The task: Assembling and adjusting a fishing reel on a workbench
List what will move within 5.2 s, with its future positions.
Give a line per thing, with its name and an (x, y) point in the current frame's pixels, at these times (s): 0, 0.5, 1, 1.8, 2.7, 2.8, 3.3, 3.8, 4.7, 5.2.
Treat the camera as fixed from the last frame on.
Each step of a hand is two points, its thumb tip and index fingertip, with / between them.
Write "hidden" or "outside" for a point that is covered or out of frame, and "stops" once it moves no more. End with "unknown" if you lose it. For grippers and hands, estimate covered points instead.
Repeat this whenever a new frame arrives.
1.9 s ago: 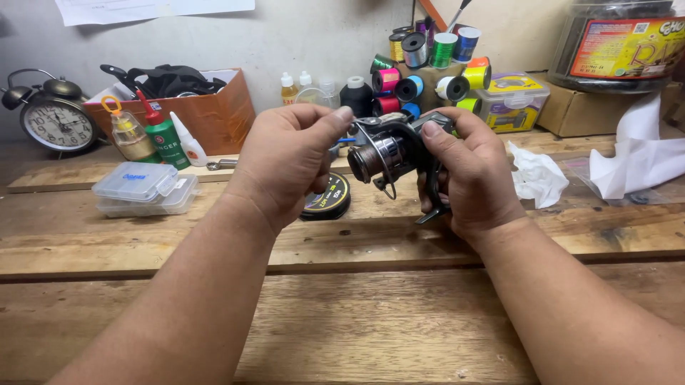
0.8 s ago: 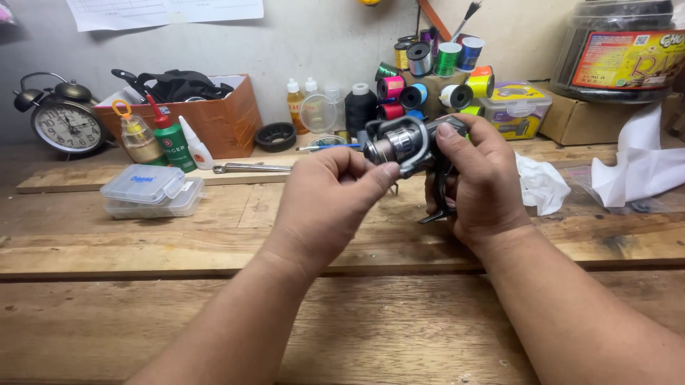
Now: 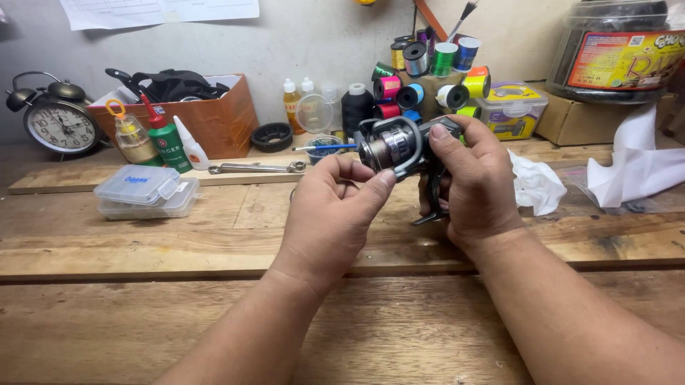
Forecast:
left hand: (389, 174)/(369, 180) (355, 130)/(345, 155) (349, 141)/(345, 166) (356, 154)/(348, 178) (361, 154)/(365, 184) (363, 155)/(367, 181) (348, 129)/(332, 146) (386, 176)/(367, 189) (372, 185)/(365, 197) (374, 160)/(363, 179)
right hand: (435, 127)/(433, 127) (423, 132)/(416, 134) (434, 129)/(420, 136) (441, 126)/(428, 126) (446, 123)/(430, 122) (446, 123)/(432, 122) (437, 128)/(424, 132) (451, 119)/(436, 128) (442, 124)/(430, 123) (432, 129)/(430, 130)

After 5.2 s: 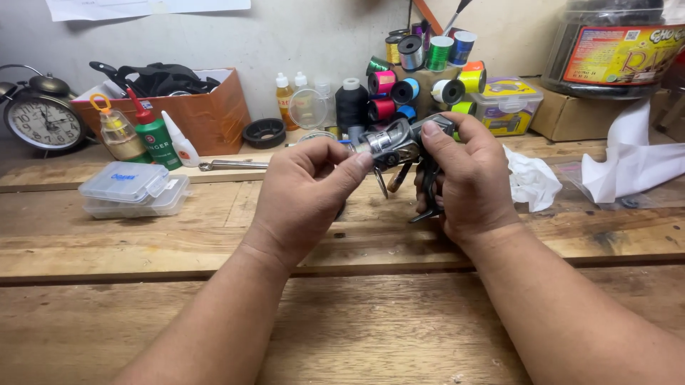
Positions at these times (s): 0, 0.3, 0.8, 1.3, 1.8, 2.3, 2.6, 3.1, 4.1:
black and silver spinning fishing reel: (402, 147) (394, 144) (391, 154) (387, 155) (382, 155) (379, 165) (386, 155) (383, 166) (385, 166)
left hand: (368, 157)/(357, 177) (368, 180)/(357, 193) (354, 166)/(352, 173) (341, 176)/(342, 183) (351, 171)/(352, 184) (328, 160)/(333, 166) (364, 183)/(364, 195) (334, 167)/(334, 172) (340, 175)/(334, 174)
right hand: (428, 125)/(425, 126) (439, 120)/(423, 130) (414, 135)/(418, 127) (426, 130)/(406, 127) (412, 136)/(413, 131) (412, 140)/(400, 133) (417, 134)/(415, 136) (417, 136)/(404, 133) (413, 140)/(400, 136)

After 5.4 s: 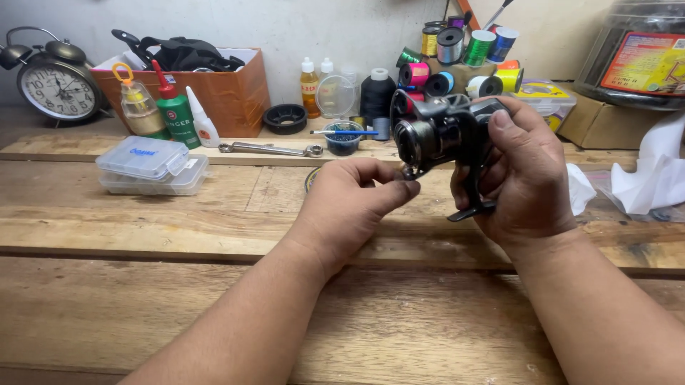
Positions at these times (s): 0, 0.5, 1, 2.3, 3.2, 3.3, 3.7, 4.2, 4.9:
black and silver spinning fishing reel: (445, 134) (439, 142) (431, 151) (435, 143) (439, 144) (437, 142) (430, 155) (435, 143) (428, 156)
left hand: (417, 187)/(405, 193) (400, 152)/(395, 162) (378, 150)/(379, 152) (411, 166)/(404, 170) (405, 173)/(415, 165) (415, 174)/(408, 178) (380, 159)/(379, 168) (417, 178)/(403, 189) (378, 147)/(383, 145)
right hand: (497, 117)/(476, 107) (468, 128)/(469, 112) (474, 128)/(457, 121) (466, 128)/(474, 109) (470, 126)/(467, 118) (473, 124)/(470, 116) (478, 124)/(456, 117) (474, 124)/(473, 113) (462, 132)/(461, 122)

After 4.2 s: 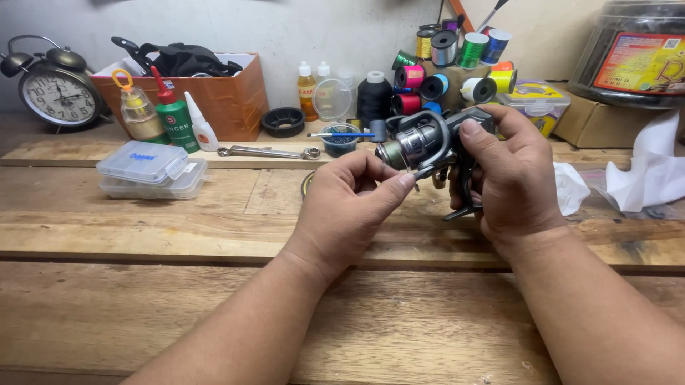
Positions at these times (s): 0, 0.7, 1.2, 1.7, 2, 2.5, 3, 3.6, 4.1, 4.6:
black and silver spinning fishing reel: (428, 144) (422, 157) (431, 138) (426, 164) (434, 150) (425, 167) (421, 175) (434, 156) (429, 174) (438, 160)
left hand: (412, 179)/(397, 190) (372, 149)/(378, 146) (409, 180)/(385, 182) (368, 147)/(375, 157) (414, 192)/(408, 183) (374, 177)/(367, 168) (371, 172)/(365, 172) (410, 194)/(404, 189) (378, 168)/(379, 166) (397, 187)/(388, 185)
right hand: (466, 125)/(465, 114) (455, 133)/(454, 123) (480, 119)/(463, 125) (456, 141)/(451, 127) (475, 130)/(471, 128) (469, 143)/(451, 134) (462, 149)/(449, 139) (472, 135)/(467, 134) (464, 148)/(453, 139) (473, 140)/(470, 140)

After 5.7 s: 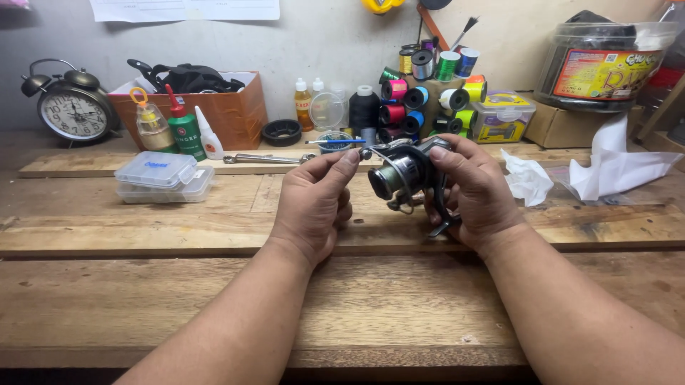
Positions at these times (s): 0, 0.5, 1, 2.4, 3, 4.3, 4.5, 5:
black and silver spinning fishing reel: (411, 170) (419, 155) (410, 176) (419, 161) (421, 147) (433, 151) (425, 148) (422, 152)
left hand: (358, 151)/(361, 150) (395, 199)/(386, 188) (370, 175)/(367, 167) (374, 159)/(371, 170) (399, 169)/(394, 173) (394, 159)/(400, 165) (407, 179)/(401, 186) (370, 148)/(373, 169)
right hand: (433, 149)/(428, 141) (451, 138)/(447, 133) (438, 153)/(429, 140) (455, 135)/(439, 135) (447, 126)/(441, 126) (457, 134)/(448, 134) (460, 123)/(450, 128) (459, 125)/(442, 124)

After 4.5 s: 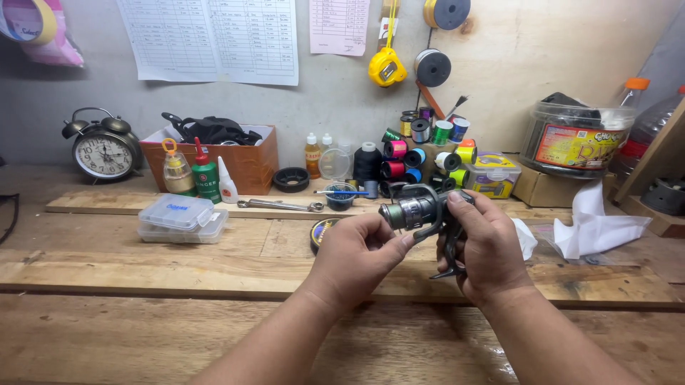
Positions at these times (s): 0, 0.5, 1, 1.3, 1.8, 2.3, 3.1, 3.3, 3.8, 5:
black and silver spinning fishing reel: (423, 212) (420, 216) (424, 226) (433, 216) (436, 229) (429, 226) (428, 229) (427, 227) (428, 224) (432, 213)
flat black fishing line spool with yellow label: (322, 234) (322, 234) (322, 234) (322, 234) hidden hidden hidden hidden hidden (286, 206)
left hand: (407, 239)/(401, 244) (375, 209)/(377, 227) (381, 201)/(379, 210) (416, 242)/(409, 242) (400, 216)/(405, 223) (390, 225)/(388, 220) (387, 229)/(389, 224) (386, 217)/(393, 217) (388, 241)/(387, 237) (405, 241)/(405, 235)
right hand: (452, 193)/(444, 195) (451, 197)/(437, 193) (454, 203)/(443, 201) (465, 197)/(452, 200) (461, 210)/(454, 210) (464, 208)/(450, 203) (461, 211)/(447, 204) (457, 210)/(448, 204) (464, 209)/(447, 202) (456, 201)/(451, 196)

